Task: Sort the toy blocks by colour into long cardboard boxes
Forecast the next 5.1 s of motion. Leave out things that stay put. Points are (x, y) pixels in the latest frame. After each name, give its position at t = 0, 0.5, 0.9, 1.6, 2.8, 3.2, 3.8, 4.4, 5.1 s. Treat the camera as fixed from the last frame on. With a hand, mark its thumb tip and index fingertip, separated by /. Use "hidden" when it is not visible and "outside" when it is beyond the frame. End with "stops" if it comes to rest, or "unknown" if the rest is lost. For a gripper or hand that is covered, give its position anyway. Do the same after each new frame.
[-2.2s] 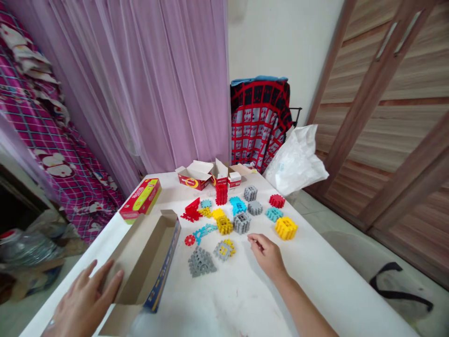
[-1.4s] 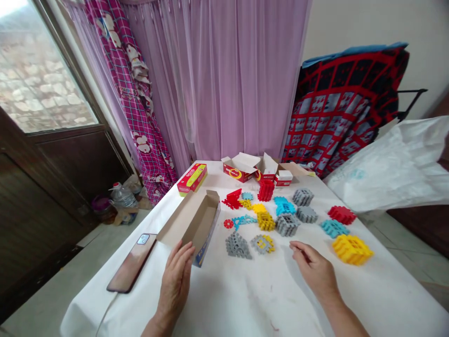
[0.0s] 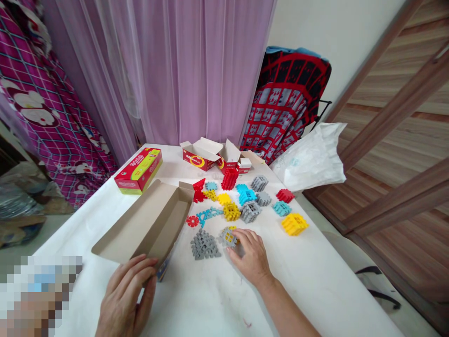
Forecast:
grey square block with holes: (228, 237) (235, 238) (242, 240) (230, 230) (180, 208) stops
grey square frame block: (250, 209) (250, 209) (250, 209) (250, 209) (250, 209) (251, 208) (252, 209) (183, 212) (176, 222)
right hand: (232, 246)/(231, 234) (246, 233)/(241, 230) (243, 244)/(242, 232) (231, 239)/(232, 227) (261, 209)/(264, 205) (249, 211)/(256, 206) (252, 210)/(256, 206) (182, 220)/(184, 209) (246, 209)/(244, 206)

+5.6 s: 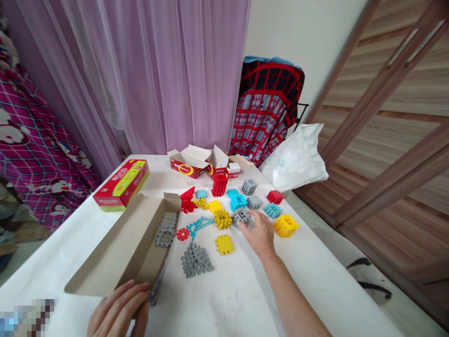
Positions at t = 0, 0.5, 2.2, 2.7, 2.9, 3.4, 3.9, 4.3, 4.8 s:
grey toothed block: (242, 216) (243, 216) (171, 219) (171, 219) (171, 219) (171, 219) hidden hidden hidden
grey gear block: hidden hidden (241, 217) (241, 218) (241, 218) (229, 215) (170, 208) (169, 222) (169, 222)
right hand: (241, 220)/(246, 213) (244, 219)/(247, 214) (240, 223)/(244, 214) (241, 222)/(242, 214) (241, 222)/(242, 215) (224, 219)/(226, 210) (171, 214)/(170, 201) (213, 213)/(208, 211) (182, 220)/(177, 222)

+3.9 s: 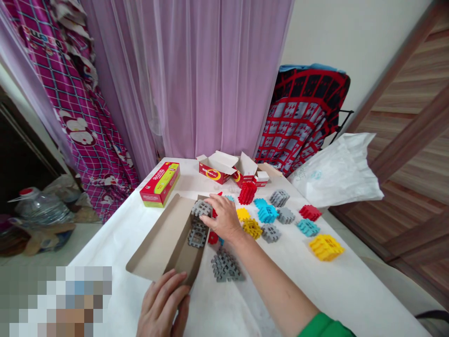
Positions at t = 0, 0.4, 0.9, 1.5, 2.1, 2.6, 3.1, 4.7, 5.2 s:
grey gear block: (202, 210) (201, 222) stops
light blue triangular block: (233, 228) (233, 228) (233, 228) (233, 228) (233, 228) (228, 229) (230, 207) (221, 229) (221, 229)
left hand: (180, 296)/(187, 290) (180, 297)/(187, 291) (182, 296)/(189, 288) (181, 296)/(186, 290) (175, 299)/(180, 297) (174, 300)/(180, 299) (176, 300)/(182, 300) (177, 300)/(183, 295) unknown
right hand: (204, 215)/(204, 203) (245, 221)/(239, 217) (216, 223)/(211, 224) (278, 237)/(273, 236) (242, 240)/(236, 238) (236, 227)/(232, 224) (240, 215)/(237, 214) (266, 214)/(260, 212) (268, 236)/(274, 220)

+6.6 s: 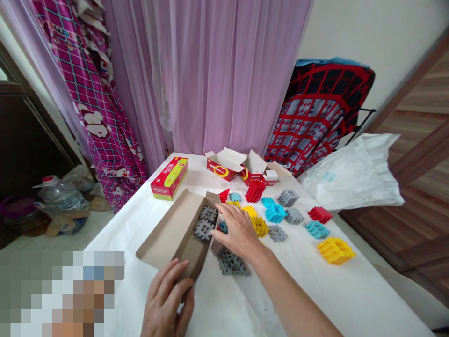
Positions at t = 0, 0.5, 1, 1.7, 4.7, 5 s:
grey square block: (277, 233) (277, 233) (277, 233) (233, 232) (194, 251) (194, 251)
grey square block with holes: (288, 196) (288, 196) (288, 196) (288, 196) (295, 191) (258, 215)
left hand: (184, 286)/(193, 285) (186, 285)/(191, 282) (188, 285)/(193, 282) (184, 284)/(182, 268) (183, 282)/(179, 263) (184, 282)/(173, 263)
right hand: (214, 229)/(214, 206) (288, 235)/(286, 230) (278, 238)/(281, 229) (239, 243)/(241, 223) (289, 194)/(296, 187) (260, 224)/(259, 203)

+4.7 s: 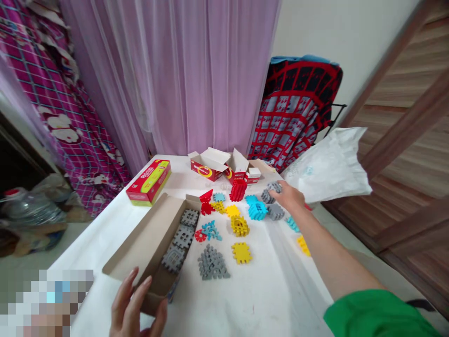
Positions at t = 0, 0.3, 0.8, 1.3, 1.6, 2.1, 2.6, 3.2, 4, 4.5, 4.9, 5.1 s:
grey square block with holes: (274, 188) (235, 216) (177, 253) (159, 272) (157, 284) stops
light blue triangular block: (209, 228) (209, 228) (209, 228) (209, 228) (209, 228) (209, 228) (209, 228) (209, 231) (164, 274) (165, 272) (177, 240) (172, 253)
left hand: (156, 296)/(146, 278) (155, 296)/(137, 280) (155, 299)/(132, 285) (154, 300)/(130, 287) (154, 300)/(133, 284) stops
right hand: (269, 191)/(276, 183) (237, 225)/(237, 203) (174, 270)/(176, 237) (157, 284)/(162, 252) (204, 231)/(201, 224) (201, 238)/(190, 244) (256, 230)/(248, 229) (221, 235)/(217, 232) (175, 266)/(176, 269) (172, 269)/(177, 273) (183, 242)/(186, 247) (180, 250)/(183, 254)

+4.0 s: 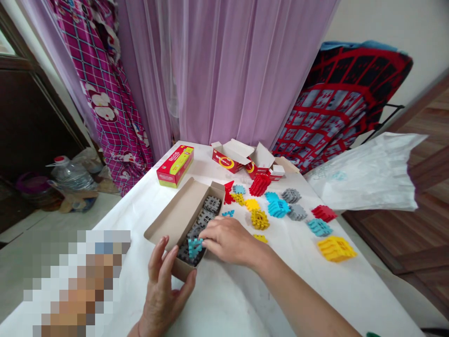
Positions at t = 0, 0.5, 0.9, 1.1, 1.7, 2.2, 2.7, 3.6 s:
light blue triangular block: (194, 247) (194, 245) (205, 220) (199, 231) (195, 238) (194, 242) (202, 226) (239, 211)
right hand: (205, 242)/(204, 245) (201, 244)/(204, 248) (210, 223)/(212, 228) (207, 230)/(208, 233) (203, 236)/(204, 239) (202, 238)/(202, 242) (209, 226)/(210, 232) (249, 216)/(244, 211)

